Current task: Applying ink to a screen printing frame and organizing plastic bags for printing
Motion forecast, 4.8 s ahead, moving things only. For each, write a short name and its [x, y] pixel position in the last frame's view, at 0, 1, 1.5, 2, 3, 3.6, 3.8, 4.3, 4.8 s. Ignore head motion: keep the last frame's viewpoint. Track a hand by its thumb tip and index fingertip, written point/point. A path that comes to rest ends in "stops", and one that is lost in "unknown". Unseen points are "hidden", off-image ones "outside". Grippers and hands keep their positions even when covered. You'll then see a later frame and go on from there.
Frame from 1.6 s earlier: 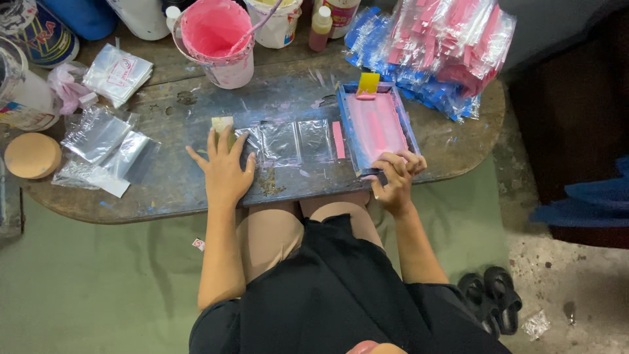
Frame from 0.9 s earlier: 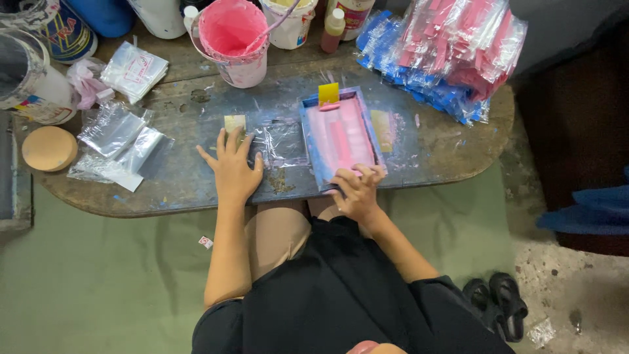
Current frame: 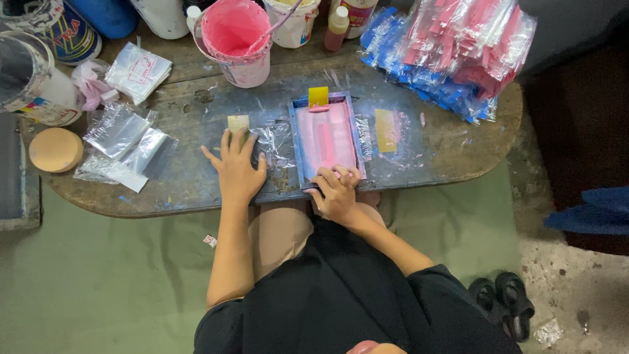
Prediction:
small yellow squeegee: [318, 98] [318, 97] [319, 103] [320, 140] [311, 121] [327, 166] [325, 118] [324, 144] [333, 152]
left hand: [261, 156]/[256, 138] [294, 165]/[284, 131] [304, 161]/[294, 122] stops
right hand: [307, 189]/[315, 183] [336, 142]/[334, 131] [323, 103]/[320, 96] [328, 144]/[322, 141] [323, 119]/[313, 119] [339, 156]/[328, 158] [337, 117]/[329, 120] [336, 142]/[324, 142] [339, 150]/[333, 151]

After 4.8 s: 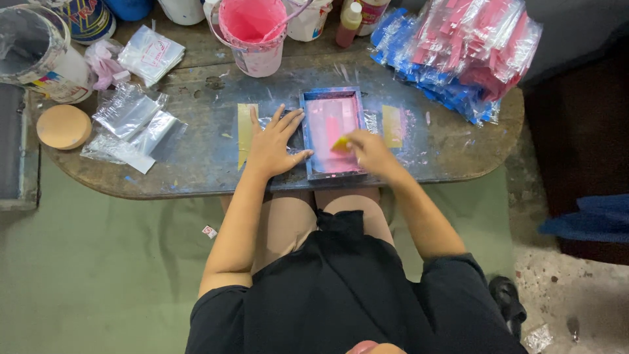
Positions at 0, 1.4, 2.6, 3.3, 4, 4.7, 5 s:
blue screen printing frame with pink ink: [333, 134] [333, 134] [337, 132] [322, 131] [292, 126] [298, 130] [298, 129]
small yellow squeegee: [341, 146] [329, 93] [330, 89] [318, 88] [284, 83] [293, 88] [293, 87]
left hand: [310, 153]/[303, 116] [307, 163]/[310, 156] [318, 179]/[318, 172] [302, 177]/[301, 171] [277, 177]/[276, 170] stops
right hand: [347, 144]/[340, 145] [386, 149]/[377, 144] [379, 154]/[373, 154] [381, 153]/[375, 151] stops

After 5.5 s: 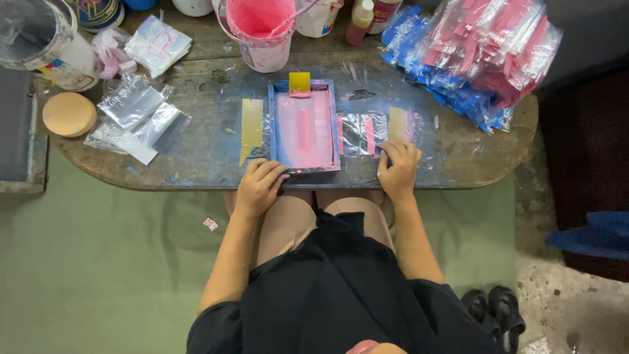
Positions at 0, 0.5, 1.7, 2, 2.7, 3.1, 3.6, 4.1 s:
small yellow squeegee: [300, 85] [297, 84] [297, 92] [300, 132] [304, 95] [299, 142] [310, 100] [310, 157]
right hand: [383, 152]/[379, 149] [382, 150]/[378, 149] [301, 95]/[300, 91] [308, 134]/[305, 132] [308, 98]/[307, 97] [312, 143]/[301, 139] [319, 105]/[312, 105] [322, 159]/[311, 154]

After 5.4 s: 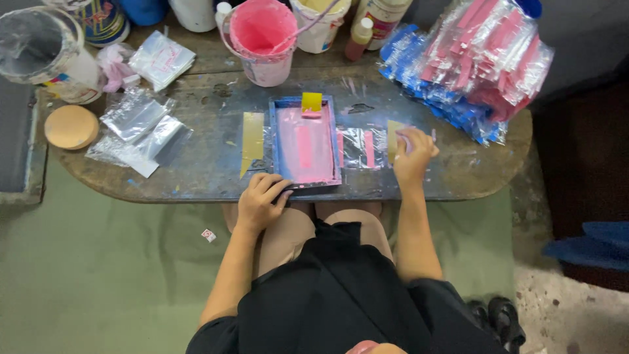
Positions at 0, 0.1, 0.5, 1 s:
right hand: [395, 136]/[393, 135] [396, 147]/[396, 144] [381, 154]/[382, 152] [381, 155]/[383, 152]

